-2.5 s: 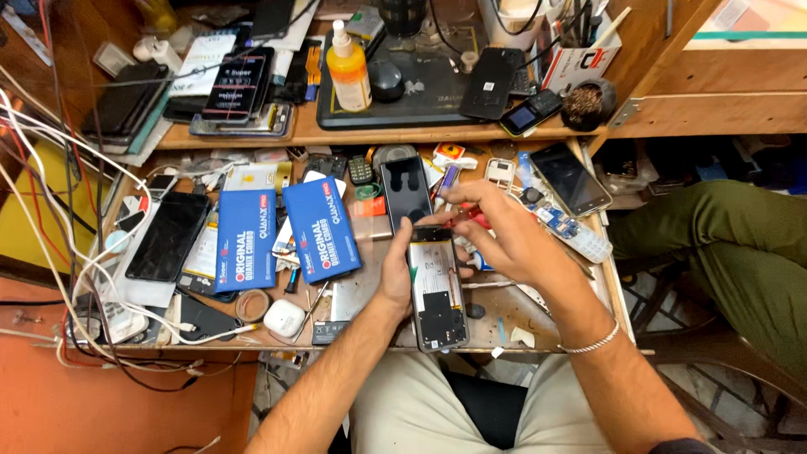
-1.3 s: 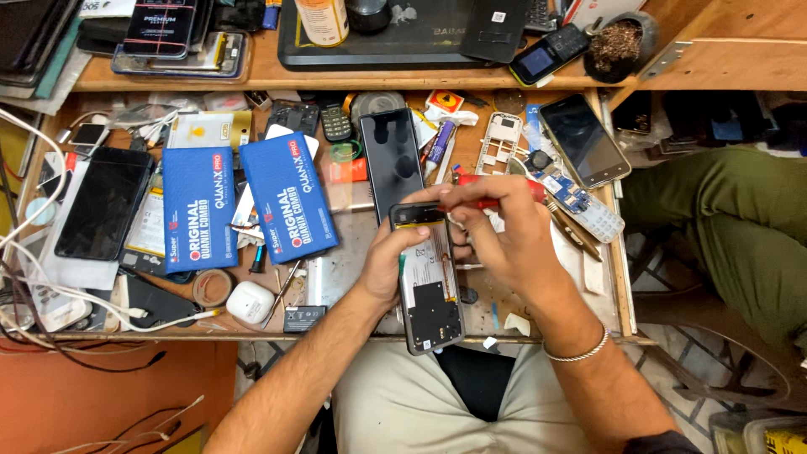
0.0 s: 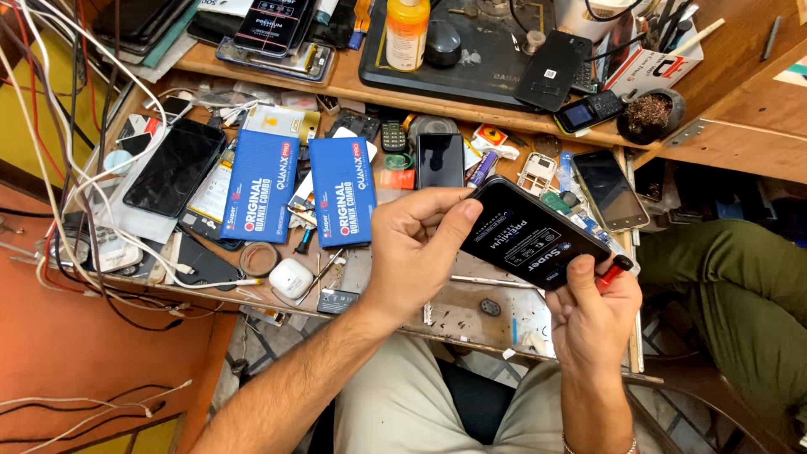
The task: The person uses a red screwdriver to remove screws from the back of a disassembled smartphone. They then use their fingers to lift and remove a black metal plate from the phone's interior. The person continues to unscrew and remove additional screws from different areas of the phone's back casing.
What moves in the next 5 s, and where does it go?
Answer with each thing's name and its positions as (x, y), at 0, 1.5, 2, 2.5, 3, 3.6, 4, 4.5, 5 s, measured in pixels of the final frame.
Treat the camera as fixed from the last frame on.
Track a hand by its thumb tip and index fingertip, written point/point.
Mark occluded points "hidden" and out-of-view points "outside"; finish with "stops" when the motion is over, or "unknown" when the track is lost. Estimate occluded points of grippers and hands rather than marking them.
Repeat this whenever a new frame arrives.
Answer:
disassembled smartphone with exposed battery: (532, 236) (508, 266) (515, 271) (531, 274) (520, 237) (454, 232) (506, 314) (483, 351) (442, 320)
red precision screwdriver: (610, 274) (621, 305) (626, 313) (599, 298) (598, 359) (585, 301) (602, 299) (573, 300) (623, 305)
left hand: (471, 212)/(480, 198) (504, 263)/(512, 241) (508, 272)/(518, 248) (517, 283)/(536, 249) (456, 219)/(468, 161) (475, 241)/(494, 206) (544, 373)/(558, 259) (522, 308)/(560, 263) (420, 250)/(435, 248)
right hand: (584, 257)/(575, 259) (548, 278)/(559, 251) (550, 279)/(559, 267) (538, 273)/(544, 251) (570, 288)/(562, 275) (549, 280)/(554, 261) (566, 287)/(567, 286) (528, 312)/(523, 295) (677, 292)/(635, 297)

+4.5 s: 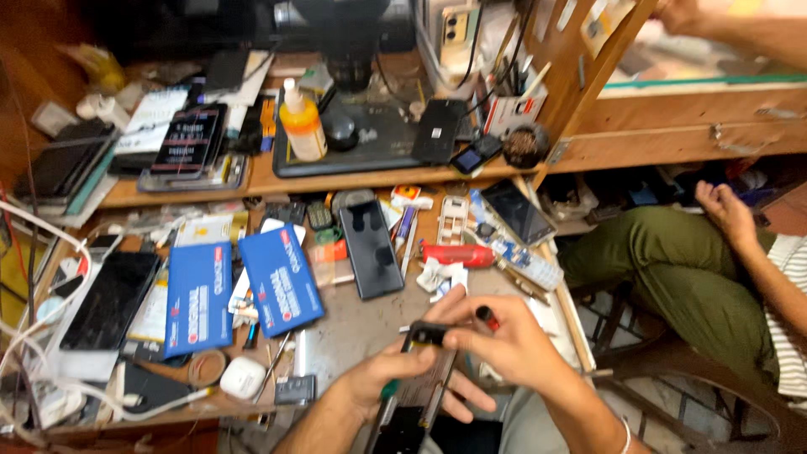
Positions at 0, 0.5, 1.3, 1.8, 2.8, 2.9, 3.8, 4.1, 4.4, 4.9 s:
disassembled smartphone with exposed battery: (416, 391) (380, 374) (390, 398) (387, 400) (384, 399) (383, 399) (381, 398) (382, 398) (386, 400) (396, 400)
red precision screwdriver: (485, 319) (528, 311) (498, 318) (496, 317) (440, 321) (440, 321) (437, 319) (438, 320) (412, 333) (423, 317)
left hand: (424, 343)/(462, 291) (345, 314)/(359, 308) (383, 355)/(397, 332) (387, 359)/(413, 330) (393, 362)/(421, 341) (393, 362)/(421, 341) (391, 362)/(420, 339) (391, 362)/(422, 341) (391, 355)/(415, 333) (396, 350)/(410, 329)
right hand: (452, 342)/(445, 327) (559, 288)/(537, 301) (491, 319)/(505, 298) (491, 316)/(506, 295) (436, 318)/(451, 301) (435, 317)/(451, 300) (432, 316)/(448, 301) (434, 317)/(448, 302) (415, 335)/(424, 324) (419, 316)/(420, 297)

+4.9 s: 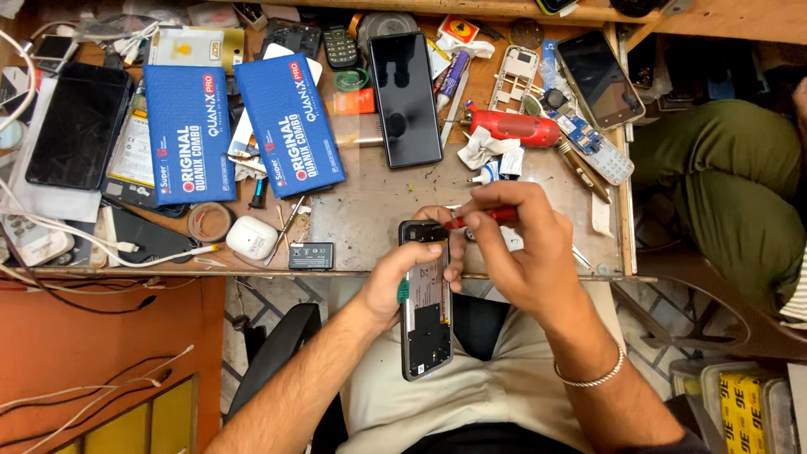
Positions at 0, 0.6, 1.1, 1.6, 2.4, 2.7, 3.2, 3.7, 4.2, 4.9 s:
red precision screwdriver: (482, 217) (486, 208) (485, 212) (479, 212) (474, 209) (471, 210) (472, 221) (531, 224) (581, 227) (563, 232)
left hand: (433, 247)/(450, 223) (422, 246)/(444, 217) (425, 245)/(448, 219) (425, 234)/(454, 237) (398, 209)/(443, 220) (394, 213)/(441, 224) (397, 213)/(438, 228) (397, 215)/(449, 225) (402, 226)/(430, 182) (408, 225)/(444, 204)
right hand: (474, 214)/(483, 191) (488, 201)/(502, 184) (482, 205)/(499, 192) (449, 214)/(462, 201) (448, 209)/(465, 195) (458, 216)/(462, 195) (458, 224)/(472, 218) (449, 226)/(478, 225) (574, 223)/(617, 191) (558, 229)/(583, 207)

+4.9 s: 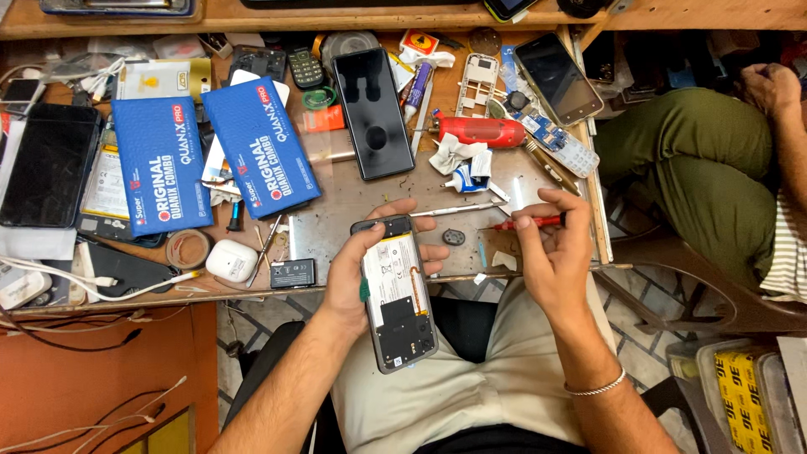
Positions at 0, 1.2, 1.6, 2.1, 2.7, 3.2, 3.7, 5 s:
red precision screwdriver: (530, 222) (476, 208) (475, 208) (477, 209) (476, 211) (474, 210) (468, 214) (467, 214)
left hand: (379, 228)/(414, 205) (371, 211)/(427, 213) (373, 212)/(427, 214) (370, 212)/(425, 213) (373, 210)/(426, 211) (375, 213)/(415, 203) (396, 222)/(410, 221) (368, 210)/(418, 201)
right hand: (525, 220)/(545, 196) (476, 206)/(498, 177) (474, 206)/(496, 177) (474, 208)/(498, 177) (471, 209)/(501, 181) (470, 211)/(498, 181) (466, 217)/(497, 181) (463, 220)/(487, 184)

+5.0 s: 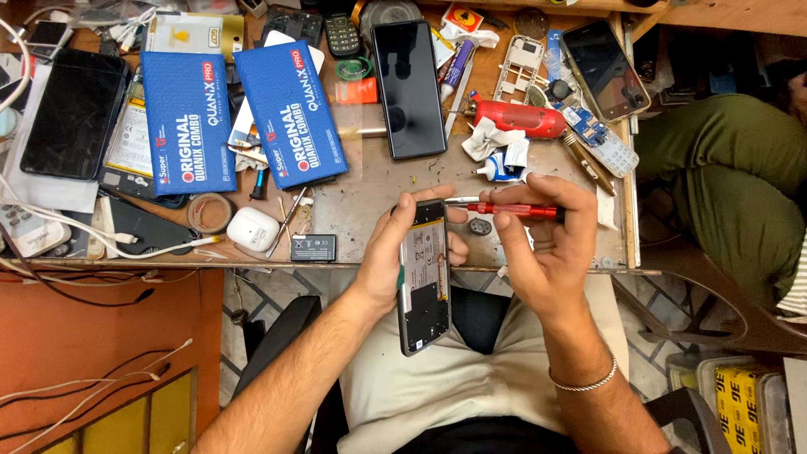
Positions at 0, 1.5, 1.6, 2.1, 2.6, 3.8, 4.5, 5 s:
disassembled smartphone with exposed battery: (424, 277) (411, 223) (411, 216) (430, 222) (430, 249) (429, 238) (434, 236) (430, 228)
red precision screwdriver: (509, 209) (497, 183) (491, 165) (513, 165) (493, 177) (496, 161) (570, 207) (560, 200)
left hand: (403, 195)/(452, 190) (386, 167)/(439, 176) (386, 158)/(438, 167) (411, 153)/(461, 166) (406, 165)/(452, 176) (408, 156)/(457, 159) (407, 160)/(458, 151) (399, 156)/(447, 151)
right hand: (502, 216)/(536, 180) (479, 182)/(489, 164) (484, 173)/(489, 148) (499, 160)/(508, 142) (476, 182)/(483, 170) (484, 161)/(501, 154) (566, 198)/(597, 176) (556, 197)/(586, 176)

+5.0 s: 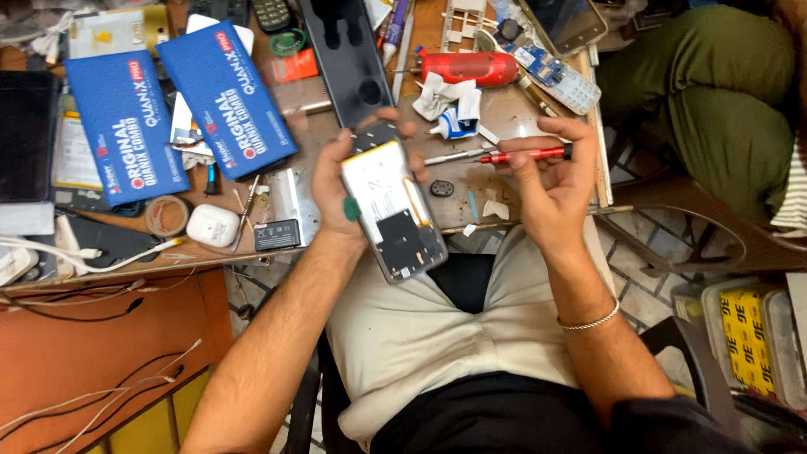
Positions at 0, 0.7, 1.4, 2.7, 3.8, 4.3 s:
disassembled smartphone with exposed battery: (391, 204) (376, 197) (371, 195) (385, 221) stops
red precision screwdriver: (522, 156) (516, 181) (497, 162) (512, 151) (470, 187) (475, 182)
left hand: (345, 133)/(397, 120) (324, 131)/(358, 112) (320, 127)/(357, 112) (372, 143)/(383, 142) (374, 147)/(390, 144) (376, 145)/(390, 142)
right hand: (517, 154)/(544, 126) (501, 184)/(495, 164) (474, 165)/(485, 162) (484, 155)/(485, 151) (458, 191)/(453, 182) (464, 188)/(461, 176)

